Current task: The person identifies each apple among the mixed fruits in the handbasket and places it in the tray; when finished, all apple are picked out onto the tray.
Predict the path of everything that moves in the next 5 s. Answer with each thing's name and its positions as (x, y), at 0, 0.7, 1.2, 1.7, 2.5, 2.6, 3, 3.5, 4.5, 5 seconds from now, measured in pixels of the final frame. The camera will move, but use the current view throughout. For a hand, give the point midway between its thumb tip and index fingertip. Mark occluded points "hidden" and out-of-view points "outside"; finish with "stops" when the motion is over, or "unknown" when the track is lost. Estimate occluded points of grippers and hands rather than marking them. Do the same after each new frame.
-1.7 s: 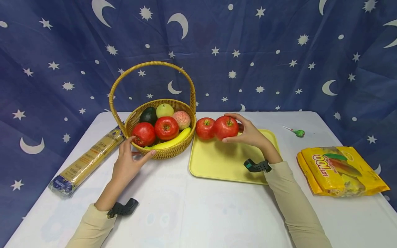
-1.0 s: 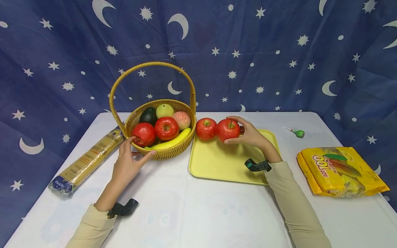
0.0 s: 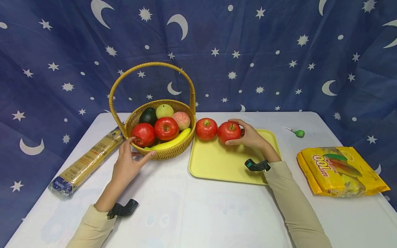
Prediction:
right hand: (227, 131) (227, 133) (229, 130) (232, 128) (232, 127) (233, 126) (235, 125) (235, 124) (228, 124) (221, 127)

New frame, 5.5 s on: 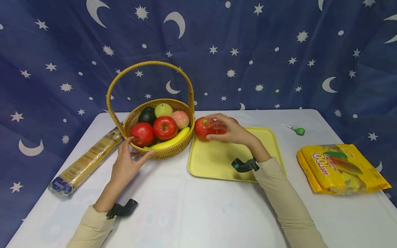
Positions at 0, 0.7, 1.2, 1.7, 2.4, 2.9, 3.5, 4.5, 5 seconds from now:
right hand: (206, 128) (191, 129) (180, 130) (173, 129) (167, 128) (164, 126) stops

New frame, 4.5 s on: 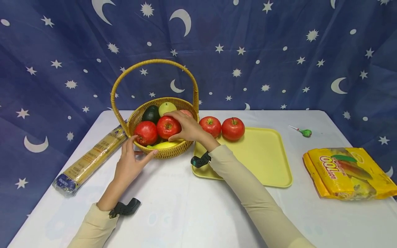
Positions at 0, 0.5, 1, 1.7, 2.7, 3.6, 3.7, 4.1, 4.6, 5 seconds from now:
red apple: (169, 127) (169, 127) (169, 128) (169, 129) (172, 128) (175, 128) (176, 128) (179, 127) (182, 128) (182, 128)
right hand: (166, 127) (166, 127) (167, 127) (165, 128) (169, 126) (173, 124) (174, 125) (177, 124) (180, 125) (180, 126)

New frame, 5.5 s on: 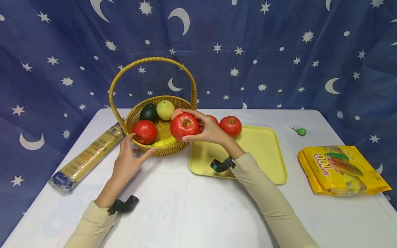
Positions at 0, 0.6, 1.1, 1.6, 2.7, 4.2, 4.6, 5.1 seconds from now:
red apple: (184, 127) (191, 129) (196, 132) (200, 133) (206, 137) (207, 144) (208, 147) (208, 148)
right hand: (182, 124) (189, 127) (194, 130) (199, 131) (203, 134) (204, 143) (204, 146) (207, 145)

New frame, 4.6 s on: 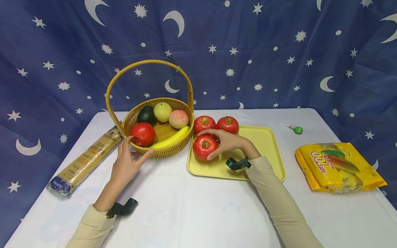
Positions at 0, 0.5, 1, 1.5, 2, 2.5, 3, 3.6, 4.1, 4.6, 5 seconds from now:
right hand: (202, 147) (204, 145) (205, 143) (206, 142) (208, 138) (207, 132) (199, 131) (185, 136) (172, 140) (163, 138) (159, 135)

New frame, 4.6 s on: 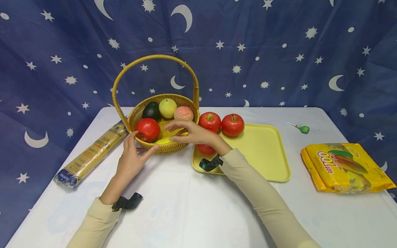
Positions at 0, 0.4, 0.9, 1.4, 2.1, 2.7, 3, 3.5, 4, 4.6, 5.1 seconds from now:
red pomegranate: (148, 130) (148, 130) (148, 130) (148, 130) (147, 130) (151, 130) (153, 130) (154, 130) (155, 131) (157, 130) (158, 128)
right hand: (168, 135) (165, 131) (158, 128) (152, 125) (147, 130) (148, 130) (151, 129) (151, 129) (150, 130) (152, 128) (155, 127)

